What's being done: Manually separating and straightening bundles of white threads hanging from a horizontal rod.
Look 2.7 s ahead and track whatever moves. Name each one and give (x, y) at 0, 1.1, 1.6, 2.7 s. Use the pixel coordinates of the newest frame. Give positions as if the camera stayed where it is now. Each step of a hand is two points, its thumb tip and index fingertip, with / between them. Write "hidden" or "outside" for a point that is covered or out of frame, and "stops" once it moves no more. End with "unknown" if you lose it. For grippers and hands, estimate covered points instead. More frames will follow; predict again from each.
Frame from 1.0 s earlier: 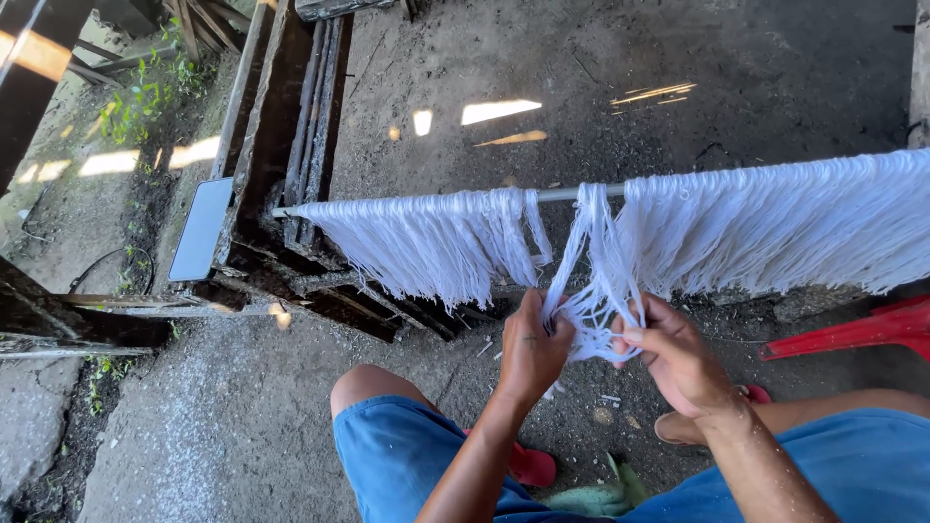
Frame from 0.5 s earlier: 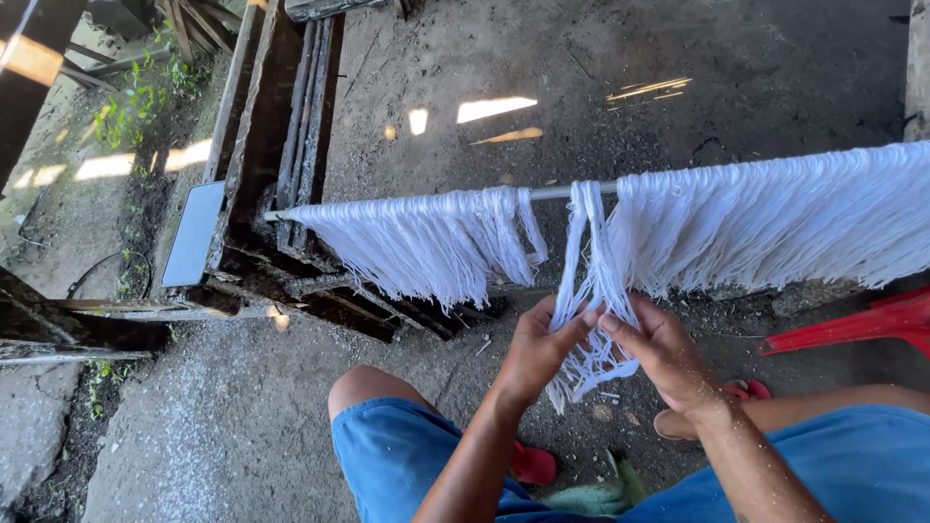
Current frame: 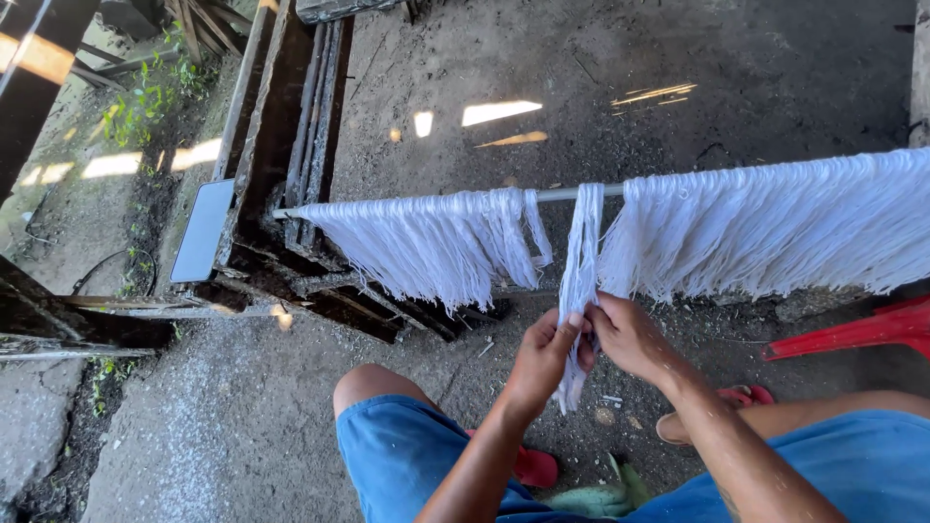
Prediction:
left hand: (577, 316)/(589, 331) (604, 319)/(597, 321) (589, 316)/(574, 364) (612, 324)/(610, 332)
right hand: (582, 310)/(576, 331) (609, 312)/(609, 311) (618, 273)/(631, 272) (589, 384)/(584, 415)

